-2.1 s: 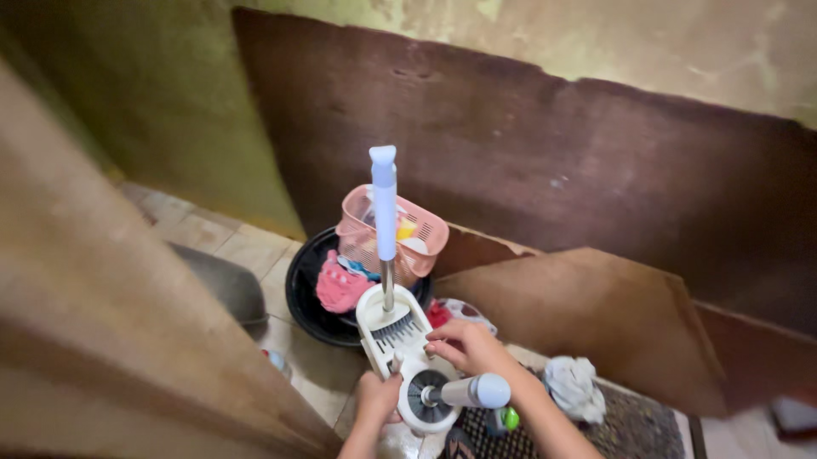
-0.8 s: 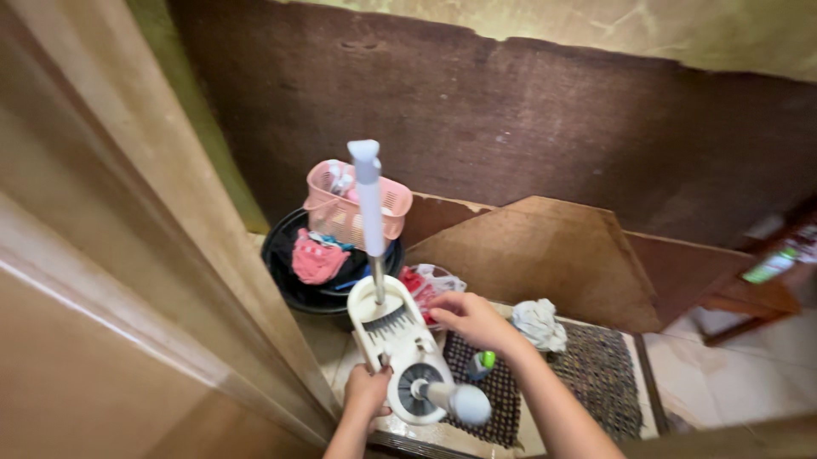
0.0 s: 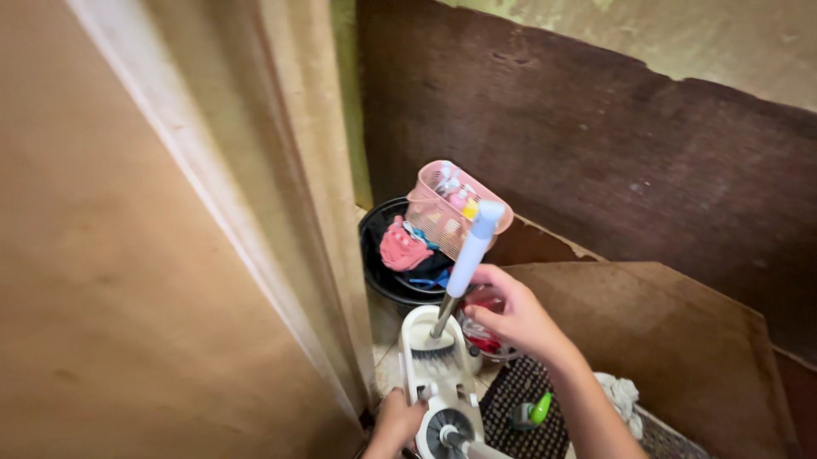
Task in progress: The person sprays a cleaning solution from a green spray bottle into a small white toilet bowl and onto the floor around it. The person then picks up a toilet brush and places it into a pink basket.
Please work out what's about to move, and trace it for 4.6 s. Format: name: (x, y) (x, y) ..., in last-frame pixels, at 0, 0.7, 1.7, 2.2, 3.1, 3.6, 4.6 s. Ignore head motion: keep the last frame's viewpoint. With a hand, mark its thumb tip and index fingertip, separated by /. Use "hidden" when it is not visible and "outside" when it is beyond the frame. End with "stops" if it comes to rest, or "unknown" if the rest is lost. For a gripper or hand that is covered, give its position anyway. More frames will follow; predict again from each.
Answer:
white brush holder with two brushes: (440, 388) (435, 399) (448, 391) (446, 393) (449, 384) (433, 404) (415, 389)
clear plastic drip tray: hidden hidden hidden hidden (483, 353) (501, 330) (463, 303)
left hand: (425, 400)/(412, 401) (418, 422)/(412, 412) (431, 408)/(418, 404) (430, 407)/(416, 410) (435, 400)/(430, 402) (419, 417)/(416, 411) (417, 397)/(411, 398)
right hand: (467, 313)/(461, 276) (462, 273)/(458, 254) (472, 396)/(453, 378) (465, 389)/(455, 381) (500, 360)/(489, 353) (539, 346)/(532, 342) (469, 316)/(465, 313)

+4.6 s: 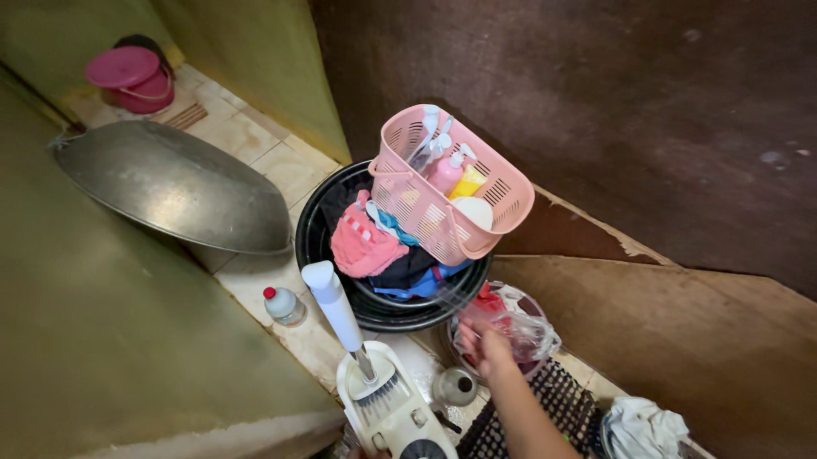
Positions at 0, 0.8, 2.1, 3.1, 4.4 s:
white brush holder with two brushes: (398, 418) (406, 418) (458, 422) (401, 448) outside
clear plastic drip tray: (467, 306) (474, 328) hidden hidden hidden
left hand: (400, 432)/(394, 428) (400, 437)/(391, 434) (454, 448)/(449, 448) outside outside
right hand: (474, 325)/(470, 318) (458, 332)/(453, 330) outside/(585, 440) outside outside

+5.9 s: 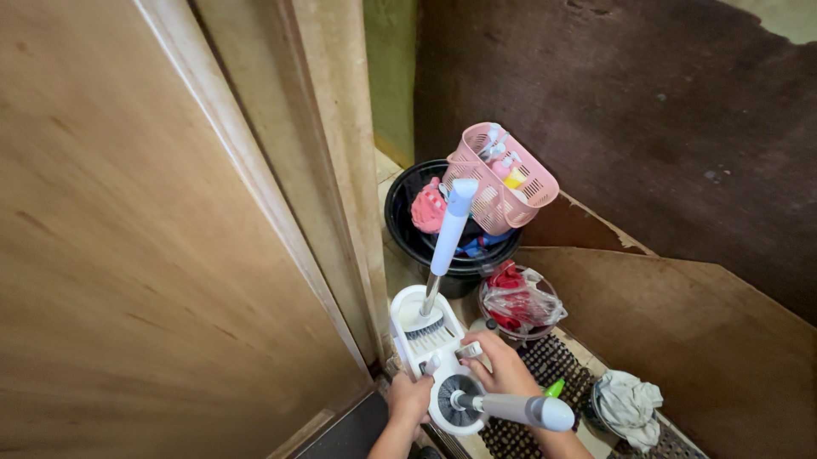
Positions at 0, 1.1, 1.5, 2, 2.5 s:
white brush holder with two brushes: (438, 358) (448, 364) (449, 372) (462, 385) (501, 390)
left hand: (431, 376)/(425, 380) (438, 378)/(432, 380) (438, 388)/(431, 388) (444, 394)/(437, 389) (484, 391)/(479, 384)
right hand: (467, 362)/(466, 343) (494, 373)/(499, 347) (522, 383)/(524, 367) (573, 438)/(577, 426) outside

